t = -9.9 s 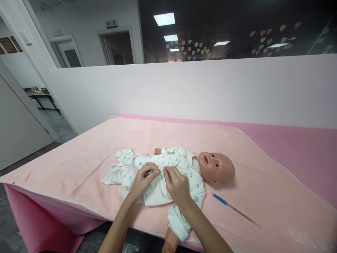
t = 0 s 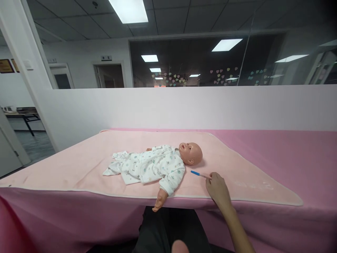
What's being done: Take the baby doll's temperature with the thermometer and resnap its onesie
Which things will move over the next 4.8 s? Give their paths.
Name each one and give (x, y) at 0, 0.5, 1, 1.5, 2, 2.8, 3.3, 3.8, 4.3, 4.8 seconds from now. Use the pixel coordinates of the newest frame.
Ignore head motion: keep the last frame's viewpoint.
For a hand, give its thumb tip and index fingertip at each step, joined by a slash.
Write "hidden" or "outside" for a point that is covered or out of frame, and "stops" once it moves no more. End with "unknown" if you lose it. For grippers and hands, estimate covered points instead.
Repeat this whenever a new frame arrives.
blue-capped pen-like thermometer: (205, 176) (203, 174) (196, 141) (174, 146) (171, 145) (199, 164) (202, 174) stops
white patterned baby onesie: (151, 167) (151, 167) (151, 167) (151, 167) (151, 167) (151, 167) (144, 166) (146, 164) (150, 161) (153, 162)
right hand: (211, 179)/(210, 177) (211, 178)/(210, 179) (201, 138)/(209, 152) (182, 137)/(191, 144) (180, 132)/(190, 139) (207, 158)/(211, 171) (197, 163)/(198, 165) (173, 154)/(171, 149) (171, 154)/(171, 152) (172, 155)/(170, 155)

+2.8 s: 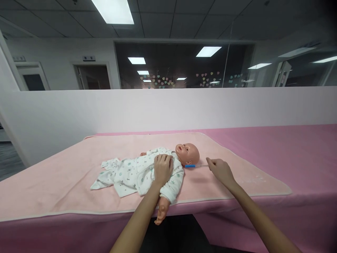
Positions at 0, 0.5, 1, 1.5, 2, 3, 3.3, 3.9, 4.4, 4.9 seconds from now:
blue-capped pen-like thermometer: (199, 166) (203, 176) stops
left hand: (172, 160)/(173, 159) (171, 158)/(172, 158) (166, 158)/(167, 157) (166, 158)/(167, 157) (166, 160)/(168, 160) (167, 160)/(169, 158) (166, 160)/(169, 159) (166, 160)/(168, 159) (162, 162)/(162, 162) (159, 163)/(160, 160)
right hand: (207, 159)/(211, 171) (196, 164)/(197, 167) (170, 157)/(168, 152) (169, 158)/(168, 155) (170, 159)/(168, 158) (172, 159)/(168, 156) stops

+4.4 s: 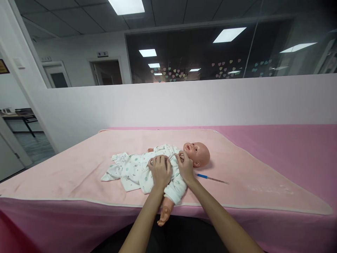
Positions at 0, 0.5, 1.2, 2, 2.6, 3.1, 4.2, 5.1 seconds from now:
blue-capped pen-like thermometer: (212, 179) (212, 179) (212, 179) (212, 179) (212, 179) (212, 179) (212, 178) (177, 145)
white patterned baby onesie: (147, 171) (146, 171) (147, 172) (149, 169) (149, 169) (149, 169) (148, 170) (154, 170)
left hand: (168, 160)/(168, 160) (164, 161)/(166, 157) (163, 159)/(164, 157) (153, 166)/(156, 164) (152, 164)/(156, 163) (156, 165)/(156, 163) (169, 154)/(170, 152) (162, 140)/(165, 139)
right hand: (178, 155)/(177, 157) (179, 156)/(175, 155) (168, 160)/(164, 154) (169, 159)/(167, 160) (169, 159)/(167, 159) (169, 159)/(168, 159) (220, 176)/(216, 175) (179, 145)/(178, 148)

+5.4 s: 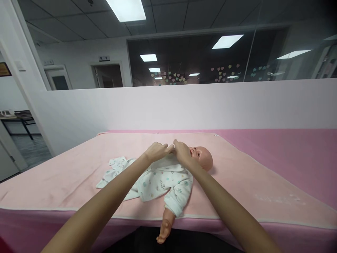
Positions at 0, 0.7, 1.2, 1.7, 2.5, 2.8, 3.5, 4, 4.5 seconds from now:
left hand: (168, 151)/(171, 150) (165, 144)/(164, 145) (166, 149)/(161, 155) unknown
right hand: (173, 148)/(172, 148) (196, 146)/(193, 147) (205, 148)/(196, 151) (212, 148)/(207, 149) (205, 148)/(195, 150) (208, 146)/(199, 148) (206, 143)/(198, 145) (205, 144)/(197, 147) (204, 144)/(197, 148)

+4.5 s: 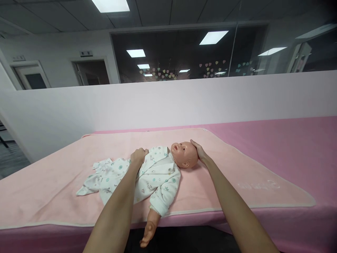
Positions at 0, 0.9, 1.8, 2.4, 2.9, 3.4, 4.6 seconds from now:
blue-capped pen-like thermometer: hidden hidden hidden hidden (169, 139) (153, 147) (204, 180)
white patterned baby onesie: (142, 178) (142, 178) (142, 180) (141, 179) (138, 181) (136, 182) (139, 178)
left hand: (146, 151)/(144, 156) (147, 151)/(145, 156) (166, 160)/(166, 153) (148, 144)/(152, 148) (160, 152)/(161, 148) (165, 156)/(166, 153) (162, 152)/(163, 150)
right hand: (190, 141)/(184, 145) (192, 139)/(184, 144) (193, 137)/(190, 140) (158, 152)/(157, 155) (182, 142)/(181, 141) (168, 148)/(168, 145) (178, 172)/(170, 167)

